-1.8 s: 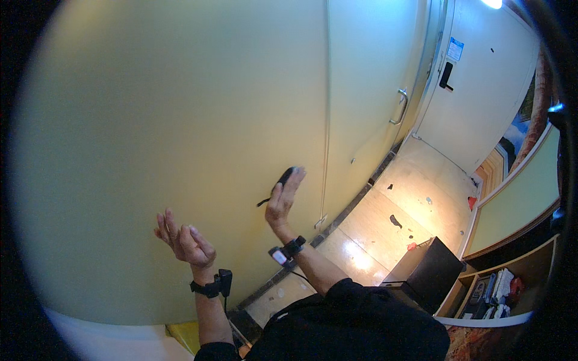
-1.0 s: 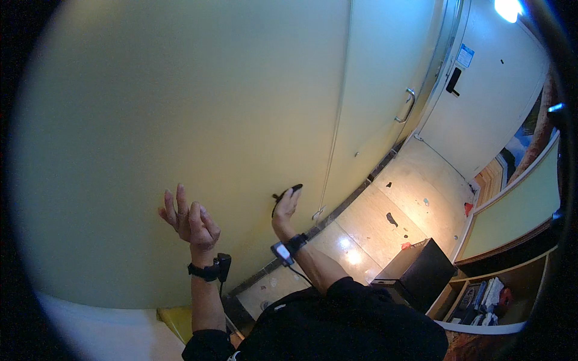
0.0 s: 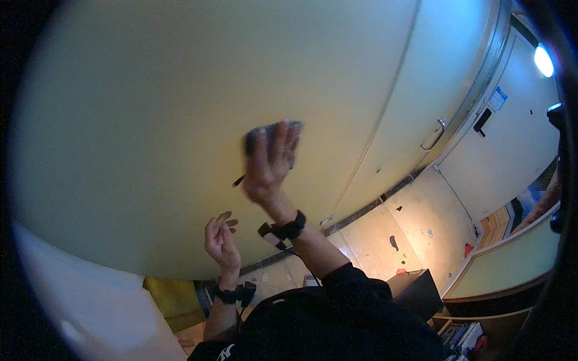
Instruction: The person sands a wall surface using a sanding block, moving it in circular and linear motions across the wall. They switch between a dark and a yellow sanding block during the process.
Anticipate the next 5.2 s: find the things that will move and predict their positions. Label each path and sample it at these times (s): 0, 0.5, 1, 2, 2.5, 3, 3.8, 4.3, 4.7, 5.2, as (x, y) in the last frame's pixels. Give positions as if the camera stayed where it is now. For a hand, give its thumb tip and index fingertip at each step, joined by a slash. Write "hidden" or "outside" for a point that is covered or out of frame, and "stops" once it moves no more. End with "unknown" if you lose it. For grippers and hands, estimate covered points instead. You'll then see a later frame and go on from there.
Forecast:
dark gray folded sanding pad: (271, 144) (249, 168) (231, 189) (170, 204) (135, 197) (173, 232) (133, 187) (136, 195) (96, 205) (113, 216)
left hand: (224, 225)/(219, 214) (222, 235)/(219, 227) (220, 233)/(220, 227) (194, 231)/(178, 209) (156, 190)/(136, 185) (189, 220)/(172, 220) (156, 186)/(137, 179) (155, 191)/(139, 185) (110, 199)/(86, 196) (122, 214)/(106, 215)

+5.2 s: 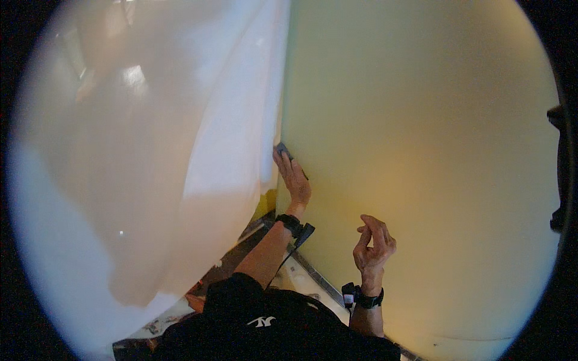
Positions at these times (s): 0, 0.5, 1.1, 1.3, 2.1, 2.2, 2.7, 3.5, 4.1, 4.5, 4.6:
dark gray folded sanding pad: (287, 156) (290, 191) (299, 179) (302, 203) (288, 196) (292, 207) (329, 157) (332, 164) (300, 195) (294, 190) (299, 168)
left hand: (296, 164)/(282, 149) (295, 190)/(287, 186) (306, 183)/(295, 175) (303, 197)/(298, 195) (290, 197)/(283, 192) (291, 203)/(288, 200) (342, 172)/(334, 155) (341, 173)/(326, 157) (299, 194)/(292, 192) (294, 191)/(288, 188) (306, 175)/(287, 165)
right hand: (370, 225)/(365, 218) (361, 228)/(354, 216) (355, 223)/(346, 216) (351, 222)/(340, 216) (349, 235)/(339, 233) (350, 238)/(339, 232) (354, 237)/(348, 228) (350, 242)/(342, 229) (344, 238)/(331, 227) (352, 245)/(340, 233) (352, 245)/(340, 233)

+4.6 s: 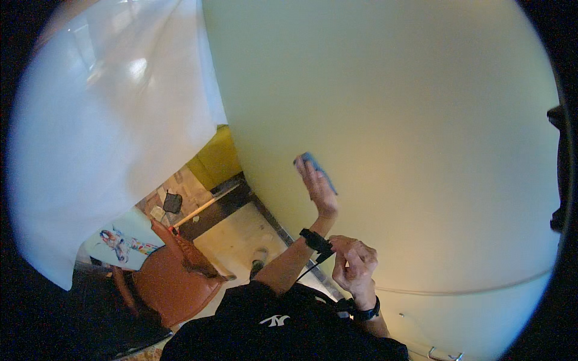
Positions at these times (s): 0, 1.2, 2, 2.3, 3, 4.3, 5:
dark gray folded sanding pad: (316, 170) (316, 179) (307, 206) (316, 206) (351, 209) (347, 251) (365, 262)
left hand: (321, 178)/(306, 162) (322, 185)/(313, 170) (305, 199)/(304, 207) (313, 200)/(312, 208) (342, 198)/(343, 208) (344, 246)/(339, 251) (360, 261)/(360, 260)
right hand: (339, 255)/(334, 241) (338, 247)/(333, 239) (306, 223)/(303, 233) (315, 210)/(308, 210) (354, 217)/(346, 218) (350, 255)/(346, 252) (367, 266)/(364, 264)

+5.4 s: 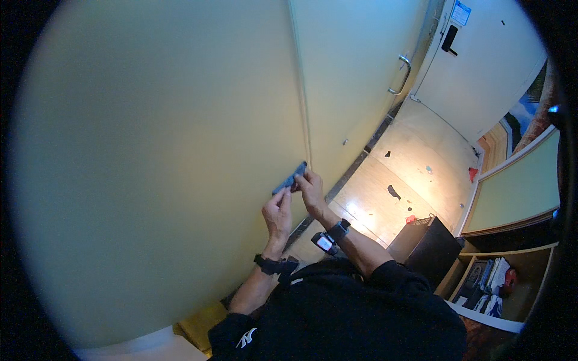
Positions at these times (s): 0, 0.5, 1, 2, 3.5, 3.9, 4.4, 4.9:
dark gray folded sanding pad: (290, 179) (299, 161) (307, 188) (299, 159) (233, 201) (226, 214) (192, 224) (192, 220)
left hand: (288, 192)/(286, 189) (299, 181)/(292, 168) (286, 220)/(285, 217) (253, 252)/(253, 249) (224, 209)/(236, 210) (215, 220)/(220, 221) (205, 237)/(194, 238) (222, 218)/(200, 217)
right hand: (295, 175)/(294, 180) (305, 156)/(304, 158) (313, 182)/(307, 180) (303, 152)/(301, 150) (231, 208)/(234, 206) (236, 225)/(232, 220) (221, 246)/(205, 229) (249, 238)/(240, 239)

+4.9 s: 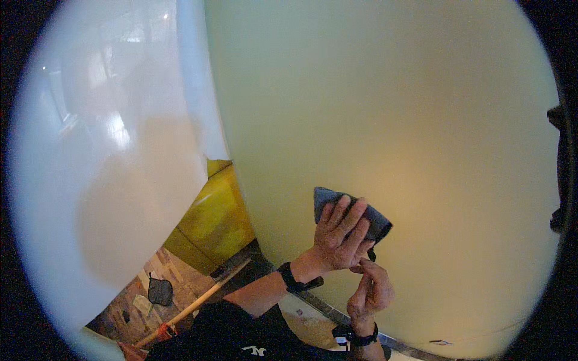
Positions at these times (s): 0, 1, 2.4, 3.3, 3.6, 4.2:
dark gray folded sanding pad: (352, 215) (306, 225) (280, 240) (292, 205) (282, 181) (298, 202)
left hand: (368, 240)/(363, 220) (325, 233)/(316, 217) (291, 245)/(282, 233) (306, 224)/(298, 210) (304, 194)/(293, 177) (323, 217)/(314, 200)
right hand: (367, 272)/(362, 265) (338, 281)/(331, 277) (321, 296)/(313, 293) (315, 297)/(308, 294) (314, 294)/(306, 290) (318, 292)/(311, 288)

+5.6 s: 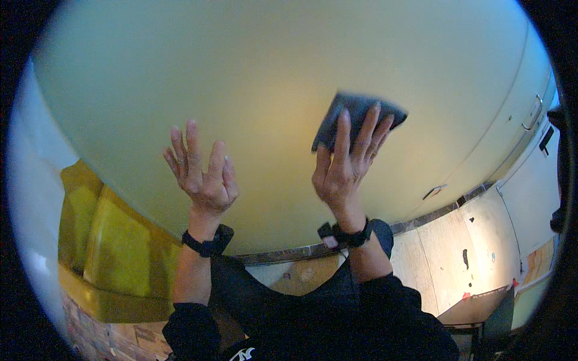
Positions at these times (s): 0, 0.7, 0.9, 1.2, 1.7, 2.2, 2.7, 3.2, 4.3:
dark gray folded sanding pad: (357, 123) (343, 182) (279, 193) (301, 175) (242, 194) (236, 201) (224, 210) (216, 229) (181, 228)
left hand: (220, 154)/(221, 137) (229, 192)/(223, 182) (240, 218)/(235, 211) (271, 237)/(270, 234) (251, 243)/(249, 242) (243, 247)/(238, 241) (230, 226)/(219, 219) (212, 232)/(209, 229) (175, 221)/(179, 226)
right hand: (322, 143)/(339, 113) (316, 193)/(329, 175) (270, 208)/(260, 195) (278, 192)/(279, 173) (238, 216)/(223, 199) (236, 224)/(219, 210) (226, 231)/(211, 217) (228, 250)/(212, 242) (246, 229)/(237, 229)

